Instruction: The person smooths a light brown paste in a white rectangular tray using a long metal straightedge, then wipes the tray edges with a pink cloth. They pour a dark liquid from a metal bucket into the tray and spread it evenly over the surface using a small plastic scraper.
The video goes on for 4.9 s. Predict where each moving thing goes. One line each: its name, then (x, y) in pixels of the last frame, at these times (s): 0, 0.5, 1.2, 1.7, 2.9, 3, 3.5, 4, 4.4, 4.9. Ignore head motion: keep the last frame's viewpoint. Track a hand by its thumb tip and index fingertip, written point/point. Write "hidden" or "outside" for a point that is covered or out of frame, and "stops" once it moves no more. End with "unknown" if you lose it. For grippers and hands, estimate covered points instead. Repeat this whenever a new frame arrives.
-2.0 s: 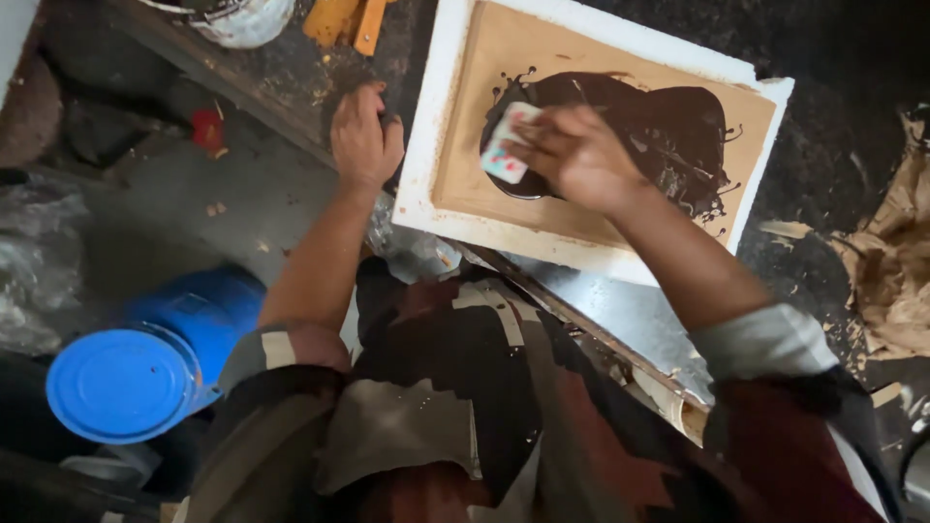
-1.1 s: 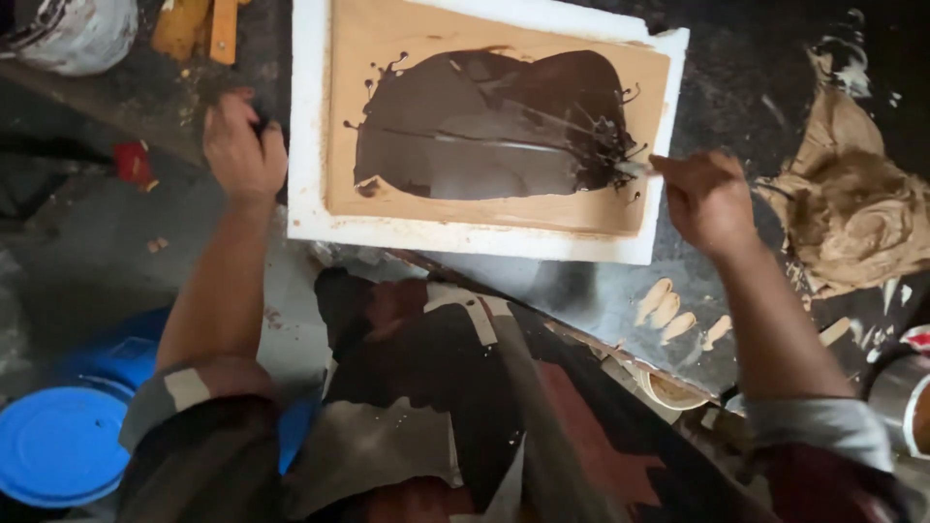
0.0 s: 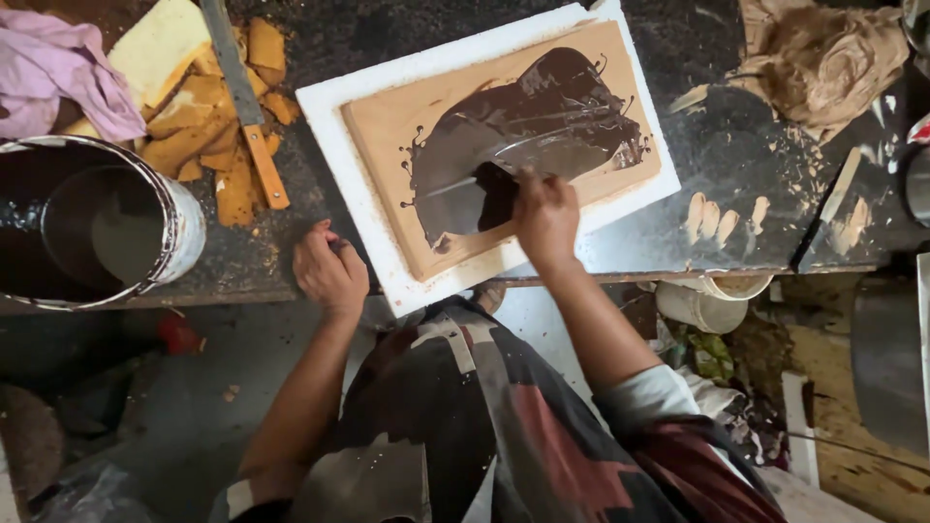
small patterned plastic scraper card: (509, 169) (501, 139) (619, 100) (407, 200) (413, 117) (418, 115) (419, 143) (401, 146) (433, 236) (387, 183)
left hand: (340, 240)/(328, 222) (337, 242)/(326, 223) (329, 248)/(321, 230) (327, 253)/(316, 237) (327, 258)/(317, 242) (328, 259)/(318, 243) (325, 253)/(315, 238) (318, 253)/(309, 239) stops
right hand: (527, 198)/(524, 175) (509, 176)/(507, 169) (616, 111)/(618, 104) (442, 213)/(427, 198) (430, 117)/(421, 104) (434, 111)/(428, 99) (457, 137)/(439, 134) (442, 144)/(414, 135) (470, 234)/(443, 216) (430, 183)/(408, 168)

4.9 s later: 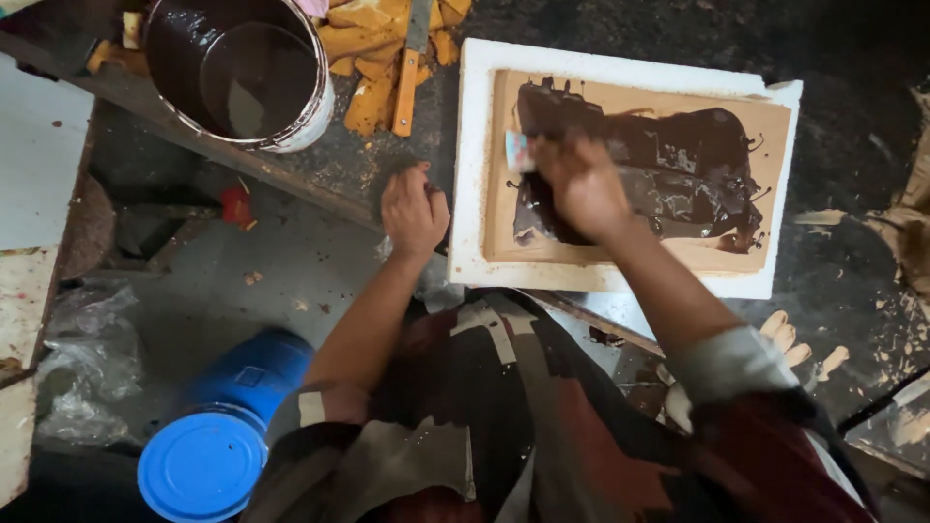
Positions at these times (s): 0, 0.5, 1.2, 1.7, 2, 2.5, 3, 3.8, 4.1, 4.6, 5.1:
small patterned plastic scraper card: (520, 151) (555, 118) (593, 127) (597, 221) (619, 104) (624, 211) (651, 172) (653, 194) (711, 178) (715, 224) (769, 145)
left hand: (429, 187)/(428, 173) (430, 187)/(429, 169) (434, 182)/(432, 168) (432, 183)/(432, 171) (432, 182)/(432, 168) (444, 176)/(439, 160) (468, 175)/(456, 159) (471, 179)/(455, 161) (469, 177)/(454, 159) (467, 180)/(451, 160) (466, 185)/(452, 165)
right hand: (559, 166)/(545, 145) (593, 132)/(571, 114) (626, 140)/(612, 121) (632, 223)/(624, 201) (650, 132)/(636, 104) (662, 214)/(646, 198) (684, 194)/(665, 172) (685, 206)/(672, 183) (740, 189)/(727, 173) (745, 234)/(731, 217) (791, 162)/(782, 146)

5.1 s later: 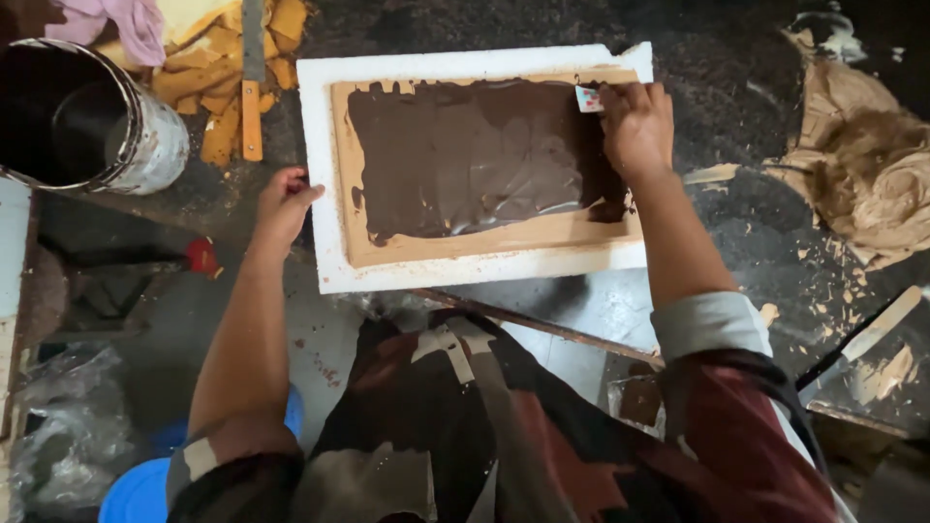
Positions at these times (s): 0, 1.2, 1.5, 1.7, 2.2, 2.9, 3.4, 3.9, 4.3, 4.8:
small patterned plastic scraper card: (590, 99) (415, 179) (392, 169) (382, 150) (379, 138) (524, 178) (443, 124) (390, 102) (514, 150) (557, 166)
white rectangular tray with light brown slab: (481, 169) (481, 169) (466, 110) (462, 114) (472, 106) stops
left hand: (321, 190)/(309, 173) (347, 187)/(316, 144) (356, 247)/(293, 195) (324, 200)/(256, 168) (375, 203)/(342, 181) (325, 197)/(298, 167) (334, 202)/(309, 170) (341, 206)/(317, 175) (331, 197)/(309, 166) (318, 198)/(297, 163)
right hand: (614, 113)/(603, 98) (449, 173)/(422, 164) (422, 154)/(383, 151) (412, 138)/(377, 139) (409, 132)/(374, 135) (552, 193)/(518, 177) (478, 122)/(438, 117) (422, 97)/(385, 96) (553, 160)/(510, 149) (590, 163)/(553, 154)

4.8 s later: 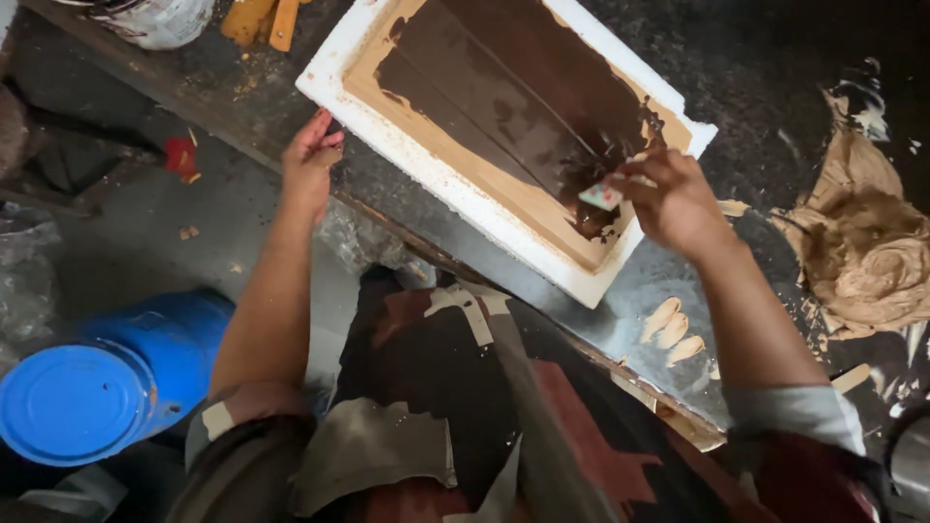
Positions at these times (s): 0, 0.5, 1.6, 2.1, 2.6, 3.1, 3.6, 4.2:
small patterned plastic scraper card: (603, 193) (431, 81) (600, 222) (451, 53) (520, 142) (630, 248) (687, 148) (611, 205)
left hand: (337, 154)/(325, 112) (355, 168)/(343, 128) (344, 163)/(333, 122) (353, 172)/(345, 138) (355, 175)/(349, 140) (340, 160)/(338, 121) (348, 140)/(313, 72) (350, 110)/(333, 39)
right hand: (634, 200)/(604, 181) (464, 91)/(427, 73) (630, 233)/(602, 210) (479, 74)/(448, 47) (546, 166)/(516, 144) (662, 258)/(638, 234) (708, 175)/(705, 155) (624, 228)/(620, 204)

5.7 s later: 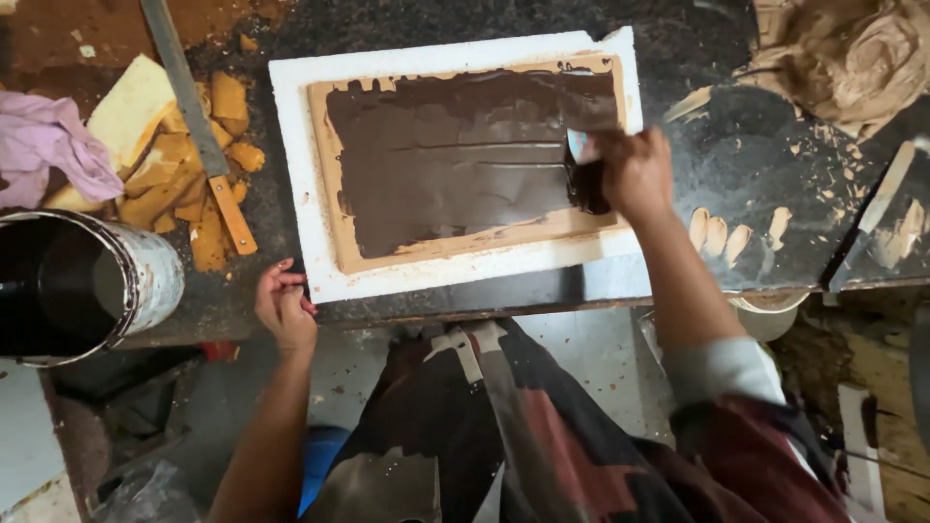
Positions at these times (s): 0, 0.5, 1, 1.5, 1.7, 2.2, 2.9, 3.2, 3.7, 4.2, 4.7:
small patterned plastic scraper card: (583, 145) (570, 117) (562, 191) (634, 130) (582, 137) (557, 135) (491, 193) (593, 159) (487, 184) (444, 216) (540, 158)
white rectangular tray with light brown slab: (465, 160) (455, 155) (446, 157) (443, 136) (458, 150) stops
left hand: (293, 287)/(288, 261) (295, 280)/(291, 259) (293, 276)/(293, 256) (314, 294)/(327, 279) (314, 296)/(328, 278) (314, 298)/(327, 280) (302, 306)/(313, 287) (306, 314)/(315, 297) (314, 332)/(316, 311) (299, 342)/(296, 318) (261, 333)/(265, 308)
right hand: (614, 157)/(595, 143) (607, 129)/(587, 110) (598, 192)/(582, 177) (647, 154)/(643, 142) (590, 171)/(583, 164) (578, 168)/(574, 156) (528, 225)/(516, 197) (603, 189)/(597, 176) (533, 204)/(525, 192) (477, 250)/(467, 233) (557, 192)/(547, 168)

